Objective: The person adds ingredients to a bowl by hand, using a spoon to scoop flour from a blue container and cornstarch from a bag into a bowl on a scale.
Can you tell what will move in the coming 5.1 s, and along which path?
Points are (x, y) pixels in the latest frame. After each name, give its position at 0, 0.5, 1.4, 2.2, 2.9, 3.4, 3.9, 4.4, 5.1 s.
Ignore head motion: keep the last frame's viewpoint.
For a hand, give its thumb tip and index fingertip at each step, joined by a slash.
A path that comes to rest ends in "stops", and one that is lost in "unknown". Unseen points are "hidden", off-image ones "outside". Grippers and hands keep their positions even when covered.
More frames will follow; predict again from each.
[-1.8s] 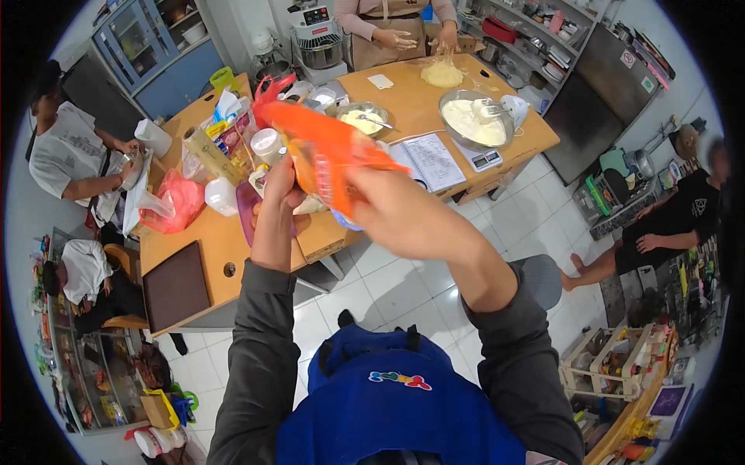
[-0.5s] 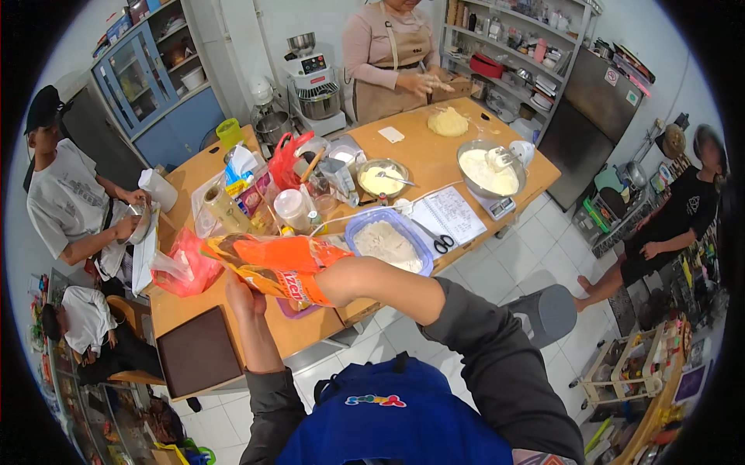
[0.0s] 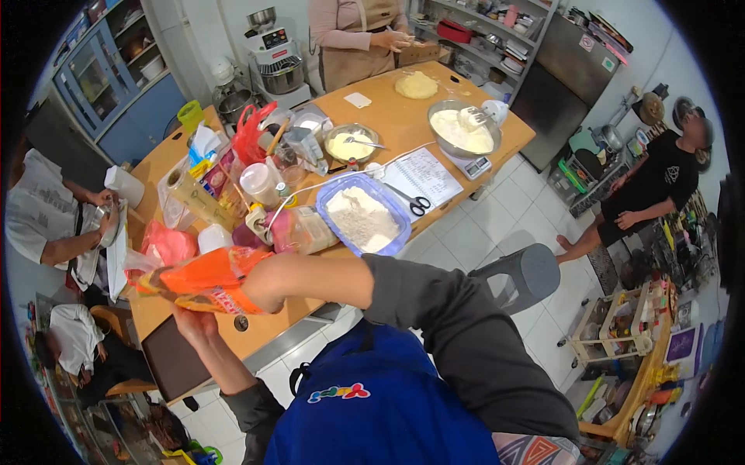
orange cornstarch bag: (204, 284) (187, 302) (212, 311) (222, 299) (221, 290) (222, 283) (214, 267) (220, 261) (211, 312)
left hand: (172, 293)/(177, 276) (151, 317)/(155, 295) (187, 314)/(194, 300) (191, 295)/(199, 277) (190, 297)/(196, 278) (194, 292)/(200, 275) (196, 291)/(201, 275) (187, 304)/(188, 283) (200, 321)/(197, 302)
right hand: (279, 305)/(274, 301) (251, 320)/(249, 317) (260, 331)/(253, 323) (280, 334)/(272, 326) (280, 331)/(269, 324) (276, 326)/(263, 322) (260, 282)/(260, 281) (269, 260)/(265, 257) (265, 280)/(262, 278)

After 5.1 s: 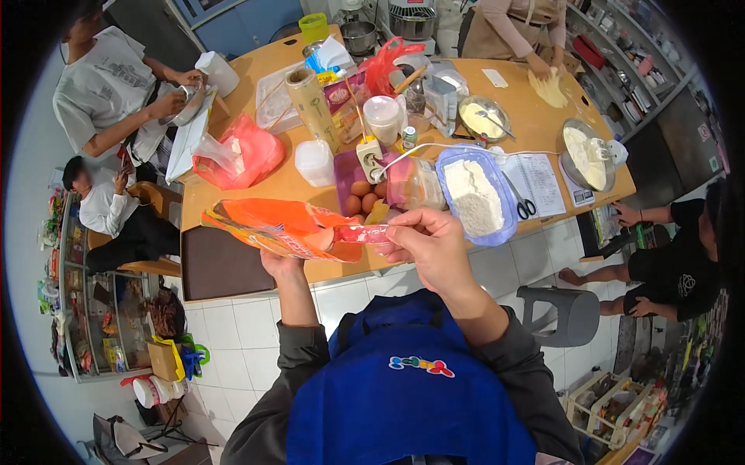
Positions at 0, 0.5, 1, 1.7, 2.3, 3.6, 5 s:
orange cornstarch bag: (283, 228) (288, 212) (287, 204) stops
red measuring spoon: (363, 234) (361, 226) (365, 213) (366, 215) (369, 220) (374, 221) (377, 222)
left hand: (266, 233)/(271, 212) (262, 231)/(268, 210) (250, 227)/(259, 207) stops
right hand: (393, 228)/(390, 224) (377, 229)/(377, 223) (374, 225)/(379, 214) (371, 227)/(375, 219) (378, 238)/(377, 228) stops

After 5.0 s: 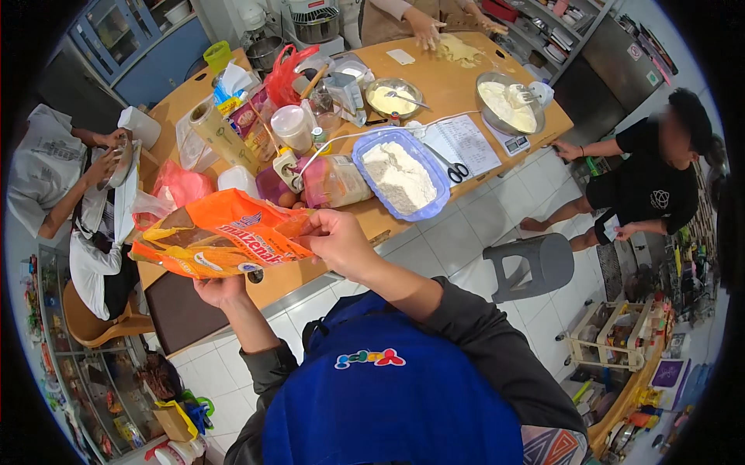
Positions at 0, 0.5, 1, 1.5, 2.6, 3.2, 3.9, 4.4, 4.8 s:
orange cornstarch bag: (221, 236) (221, 227) (220, 236) (219, 233) (270, 210) (266, 218) (268, 254) (293, 235) (318, 241)
left hand: (194, 269)/(199, 247) (197, 269)/(199, 246) (186, 266)/(191, 242) (186, 264)/(191, 240) (262, 234)/(260, 213) (264, 248)/(256, 226) (279, 287)/(265, 264) (315, 276)/(295, 250) (339, 280)/(315, 259)
right hand: (298, 239)/(301, 234) (312, 227)/(316, 222) (301, 231)/(295, 226) (309, 219)/(304, 219) (487, 175)/(487, 176) (480, 174)/(480, 172) (512, 167)/(513, 158) (510, 168)/(509, 147) (508, 170)/(505, 151)

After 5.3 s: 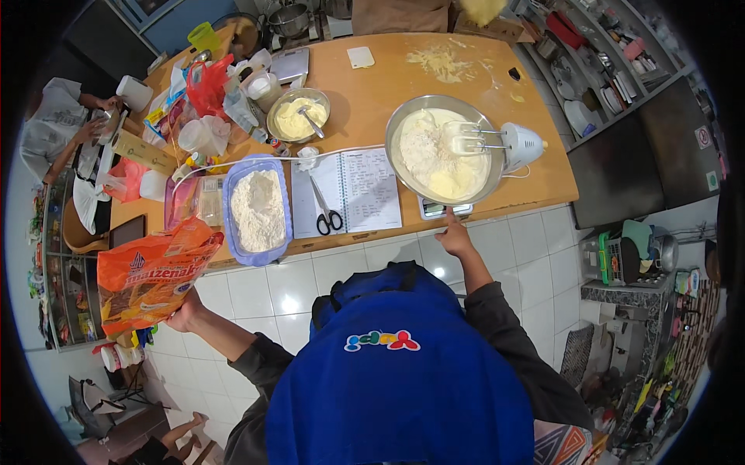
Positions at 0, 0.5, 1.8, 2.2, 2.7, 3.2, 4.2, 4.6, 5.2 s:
orange cornstarch bag: (151, 276) (152, 272) (151, 259) (159, 248) (223, 218) (224, 237) (262, 164) (288, 127) (260, 160)
red measuring spoon: hidden hidden hidden hidden hidden (284, 231) (360, 180) (428, 159) (485, 185)
left hand: (154, 305)/(149, 284) (152, 305)/(147, 283) (149, 290)/(145, 270) (152, 278)/(151, 258) (196, 233)/(201, 213) (196, 234)/(204, 218) (229, 186)/(238, 163) (248, 155)/(256, 132) (227, 187)/(235, 165)
right hand: (438, 236)/(452, 207) (437, 232)/(449, 206) (435, 235)/(448, 205) (434, 227)/(438, 213) (325, 216)/(320, 200) (301, 239)/(303, 227) (392, 184)/(386, 193) (463, 173)/(457, 180) (499, 204)/(495, 208)

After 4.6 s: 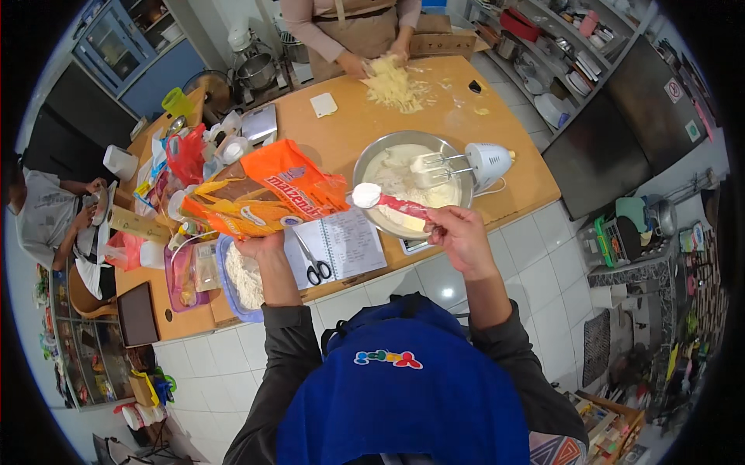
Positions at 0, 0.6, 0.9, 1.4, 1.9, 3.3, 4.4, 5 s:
orange cornstarch bag: (265, 193) (246, 229) (239, 239) (232, 243) hidden (231, 243) hidden (246, 236)
red measuring spoon: (398, 205) (462, 211) (457, 212) (455, 212) (467, 214) (455, 210) (401, 242) (342, 256)
left hand: (233, 227)/(237, 203) (221, 259)/(224, 237) (213, 268)/(217, 245) (206, 271)/(210, 247) unknown
right hand: (434, 211)/(430, 219) (480, 227)/(477, 231) (472, 228)/(472, 228) (469, 231)/(470, 229) (483, 232)/(479, 236) (469, 234)/(472, 231) (444, 251)/(438, 249) (381, 260)/(380, 258)

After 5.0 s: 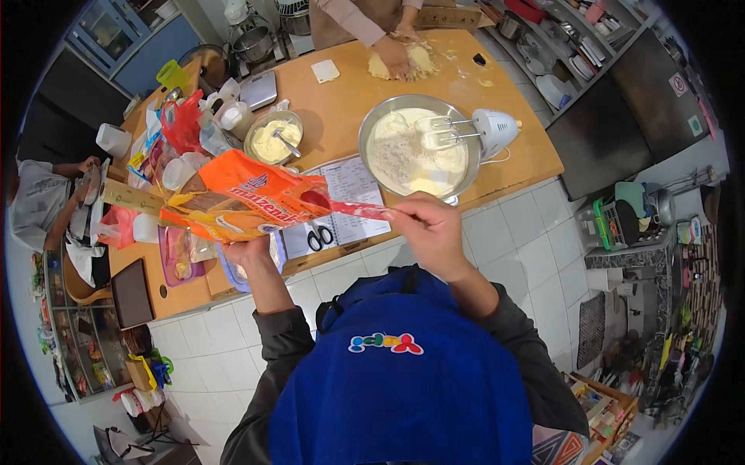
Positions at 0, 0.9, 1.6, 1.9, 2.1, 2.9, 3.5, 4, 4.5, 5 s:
orange cornstarch bag: (244, 199) (275, 182) (290, 149) (283, 152) (283, 154) (290, 154) (296, 151) (313, 148) (327, 132) (319, 139)
red measuring spoon: (352, 209) (345, 199) (430, 161) (466, 165) (459, 171) (439, 169) (407, 179) (394, 161) (410, 146) (436, 166)
left hand: (217, 226)/(224, 203) (242, 211)/(248, 188) (253, 187)/(262, 162) (249, 193)/(255, 169) (248, 194)/(255, 171) (250, 193)/(259, 169) (256, 192)/(265, 168) (265, 185)/(275, 159) (275, 170)/(287, 144) (272, 178)/(281, 155)
right hand: (393, 214)/(391, 212) (363, 205)/(363, 209) (466, 169)/(464, 178) (485, 179)/(486, 181) (473, 192)/(477, 190) (475, 186)/(472, 186) (444, 188)/(437, 186) (397, 190)/(406, 190) (419, 165)/(418, 169) (469, 172)/(467, 176)

